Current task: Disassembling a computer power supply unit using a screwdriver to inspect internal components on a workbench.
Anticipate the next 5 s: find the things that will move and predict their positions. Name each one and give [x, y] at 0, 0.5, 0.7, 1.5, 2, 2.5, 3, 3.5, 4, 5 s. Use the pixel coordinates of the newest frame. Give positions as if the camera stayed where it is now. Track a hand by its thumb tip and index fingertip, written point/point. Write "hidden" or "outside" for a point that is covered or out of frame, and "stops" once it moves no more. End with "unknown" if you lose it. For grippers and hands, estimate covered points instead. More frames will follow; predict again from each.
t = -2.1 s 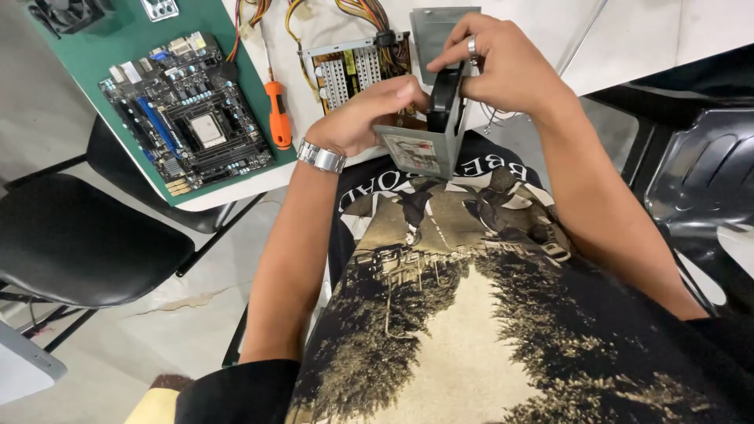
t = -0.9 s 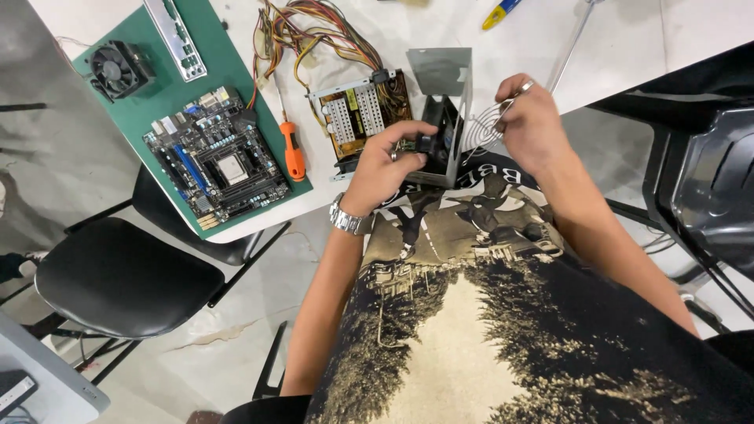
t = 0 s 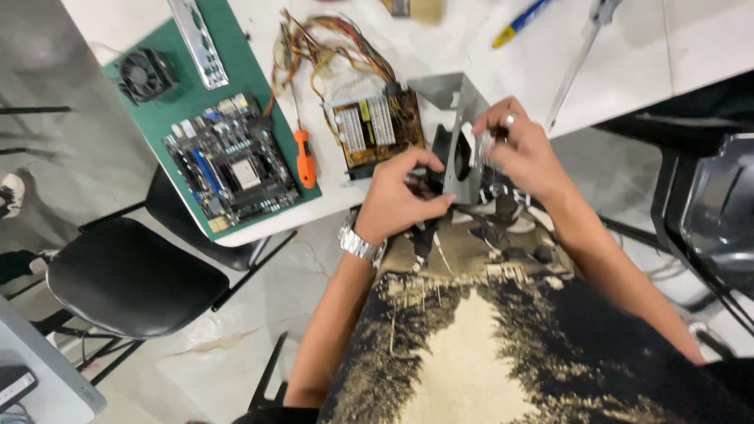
gray metal power supply cover: [455, 132] [446, 138] [447, 137] [446, 134] [445, 138] [445, 128] [472, 90] [467, 94] [461, 95] [450, 119]
black power supply fan with blue label: [438, 153] [442, 149] [442, 149] [439, 146] [436, 151] [441, 148] [470, 111] [466, 114] [461, 113] [443, 144]
round wire fan grille: [485, 153] [453, 147] [452, 146] [451, 146] [450, 149] [461, 149] hidden hidden hidden [452, 139]
left hand: [449, 195]/[440, 164] [427, 183]/[420, 152] [427, 186]/[420, 156] [422, 176]/[424, 155] [425, 175]/[424, 149] [446, 176]/[445, 149] [487, 137]/[487, 104] [484, 138]/[485, 117] [479, 137]/[478, 119] [419, 167]/[411, 151]
right hand: [484, 151]/[478, 131] [444, 145]/[447, 125] [442, 150]/[443, 131] [441, 166]/[439, 146] [441, 176]/[443, 154] [441, 229]/[457, 148] [502, 172]/[522, 104] [503, 164]/[523, 98] [498, 168]/[514, 102] [410, 197]/[435, 141]

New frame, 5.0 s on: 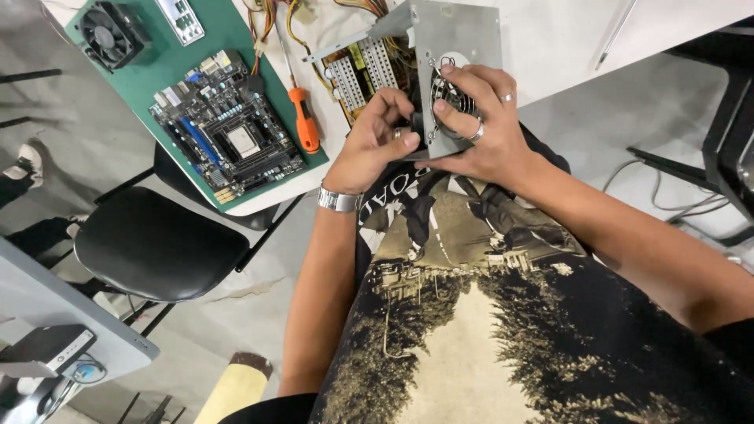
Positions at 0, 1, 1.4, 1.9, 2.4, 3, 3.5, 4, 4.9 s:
gray metal power supply cover: [454, 71] [437, 80] [432, 82] [438, 79] [442, 85] [448, 107] [452, 112] stops
black power supply fan with blue label: [445, 104] [433, 106] [426, 104] [429, 107] [430, 107] [432, 122] [440, 130] [448, 132] [450, 128]
round wire fan grille: [456, 97] [443, 124] [435, 112] [439, 116] [513, 82] [491, 119] [493, 130] [491, 133] [497, 129]
left hand: [417, 135]/[407, 115] [408, 135]/[413, 115] [391, 137]/[408, 113] [414, 150]/[411, 121] [416, 155]/[395, 114] [408, 163]/[392, 135] [406, 162]/[406, 142] [414, 157]/[414, 142] [417, 161]/[419, 137]
right hand: [410, 167]/[434, 103] [419, 176]/[429, 118] [428, 164]/[428, 117] [425, 156]/[430, 111] [495, 87]/[518, 53] [467, 149]/[476, 94] [459, 160]/[477, 93] stops

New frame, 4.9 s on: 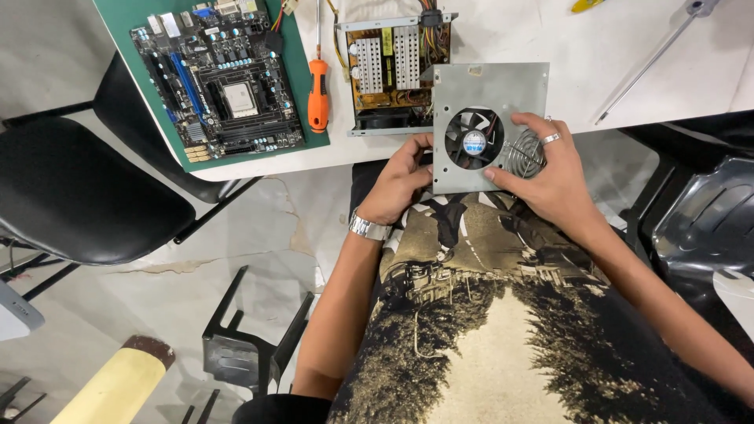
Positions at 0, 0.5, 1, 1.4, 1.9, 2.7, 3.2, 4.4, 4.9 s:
round wire fan grille: [524, 153] [525, 152] [523, 152] [513, 161] [476, 136] [478, 136] [481, 138] [474, 138] [476, 136]
long screwdriver with clear and black handle: [672, 41] [672, 41] [672, 41] [672, 41] [672, 41] [672, 41] [672, 41] [638, 82] [631, 105]
left hand: [433, 166]/[441, 143] [441, 158]/[445, 138] [443, 148]/[450, 132] [444, 145]/[451, 131] [441, 145]/[449, 130] [451, 164]/[450, 131] [451, 164]/[450, 134] [447, 165]/[445, 136] [452, 170]/[451, 134]
right hand: [486, 170]/[517, 113] [487, 171]/[518, 114] [485, 171]/[514, 114] [488, 159]/[504, 137] [454, 157]/[453, 134] [456, 155]/[452, 133] [463, 158]/[466, 121] [623, 83]/[638, 76] [515, 142]/[538, 124]

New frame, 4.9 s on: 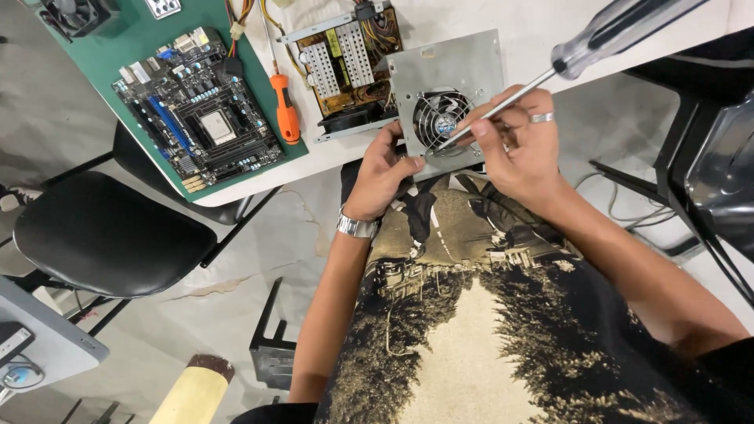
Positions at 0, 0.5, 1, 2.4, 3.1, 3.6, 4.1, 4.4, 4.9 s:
gray metal power supply cover: [450, 104] [450, 105] [452, 106] [451, 86] [469, 89] [457, 95] [433, 106] [435, 108] [424, 105]
black power supply fan with blue label: [443, 122] [444, 122] [446, 123] [438, 106] [456, 110] [444, 112] [426, 133] [427, 131] [417, 127]
round wire fan grille: [444, 121] [446, 121] [447, 122] [453, 107] [468, 111] [456, 113] [441, 124] [442, 129] [430, 130]
long screwdriver with clear and black handle: [554, 71] [536, 95] [526, 128] [589, 177] [589, 201] [575, 178] [566, 200] [560, 197] [554, 188]
left hand: [426, 161]/[420, 125] [427, 161]/[420, 127] [426, 162]/[419, 127] [449, 145]/[456, 130] [459, 150]/[471, 138] [446, 153]/[454, 139] [428, 176]/[434, 137] [423, 173]/[435, 141] [418, 170]/[419, 130]
right hand: [476, 124]/[494, 101] [460, 129]/[474, 116] [449, 146]/[460, 133] [483, 158]/[516, 151] [664, 208]/[567, 128] [651, 202]/[659, 147] [644, 225]/[650, 190] [611, 227]/[620, 190] [598, 213]/[617, 186]

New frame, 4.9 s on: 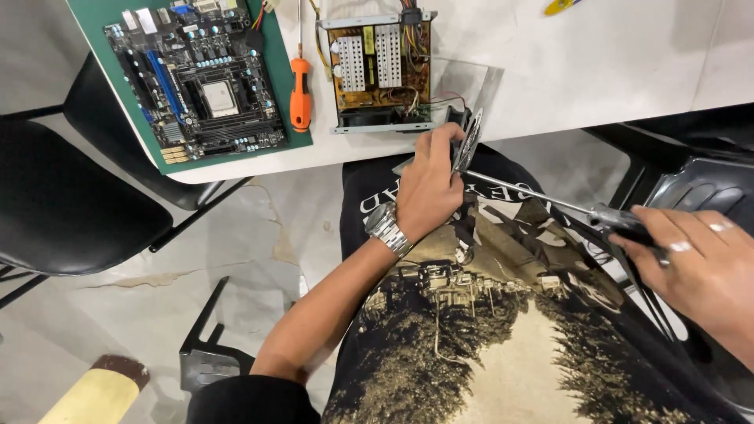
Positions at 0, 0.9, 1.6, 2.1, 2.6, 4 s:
gray metal power supply cover: [469, 113] [477, 115] [475, 115] [469, 110] [469, 113] [485, 126]
black power supply fan with blue label: [457, 133] [465, 139] [467, 138] [459, 144] [462, 145] [472, 149]
round wire fan grille: [470, 139] [480, 142] [480, 142] [473, 149] [476, 153] [480, 162]
long screwdriver with clear and black handle: [589, 212] [578, 231] [589, 211] [665, 162] [563, 46] [573, 43]
left hand: [448, 177]/[460, 137] [450, 181]/[463, 137] [458, 182]/[461, 141] [457, 173]/[449, 103] [470, 157]/[436, 111] [464, 134]/[446, 98]
right hand: [615, 241]/[638, 218] [599, 289]/[607, 232] [608, 235]/[626, 210] [669, 184]/[676, 169] [562, 87]/[590, 52] [485, 172]/[505, 119]

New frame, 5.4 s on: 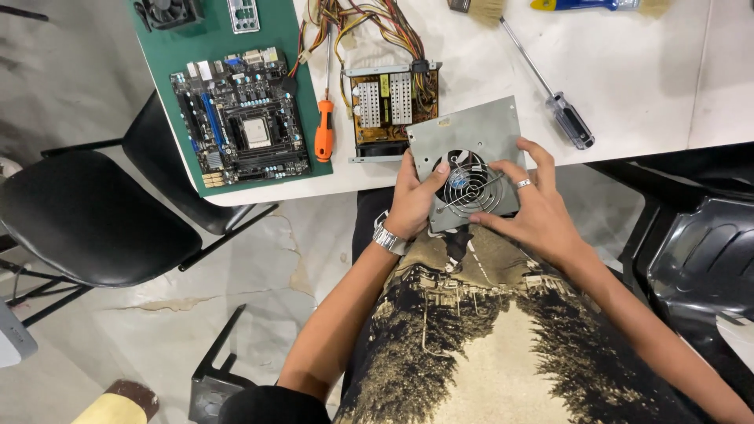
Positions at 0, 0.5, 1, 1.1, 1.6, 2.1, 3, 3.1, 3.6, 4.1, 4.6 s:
gray metal power supply cover: [468, 163] [470, 162] [471, 171] [473, 172] [482, 171] [485, 170] [491, 161] [506, 145] [518, 117] [507, 117] [507, 117]
black power supply fan with blue label: [459, 180] [461, 178] [465, 183] [466, 183] [470, 180] [471, 180] [478, 170] [492, 155] [503, 126] [497, 127] [497, 127]
round wire fan grille: [468, 188] [468, 183] [466, 183] [468, 184] [471, 180] [472, 180] [480, 169] [493, 154] [503, 126] [497, 127] [497, 127]
long screwdriver with clear and black handle: [548, 92] [548, 92] [548, 92] [548, 92] [548, 92] [548, 92] [548, 92] [548, 92] [548, 92] [572, 120] [677, 92]
left hand: [445, 162]/[433, 142] [444, 158]/[431, 134] [447, 162]/[430, 135] [448, 162]/[432, 133] [455, 164]/[452, 138] [457, 166]/[458, 150] [457, 153]/[452, 141] [480, 139]/[457, 108] [349, 55]/[351, 43] outside [314, 10]/[311, 2]
right hand: [466, 218]/[489, 162] [488, 211]/[482, 159] [493, 212]/[474, 150] [494, 213]/[485, 136] [491, 207]/[501, 147] [492, 205]/[507, 139] [503, 187]/[516, 161] [517, 173]/[530, 147] [531, 139]/[546, 110] [580, 144]/[603, 137] [738, 117]/[753, 124]

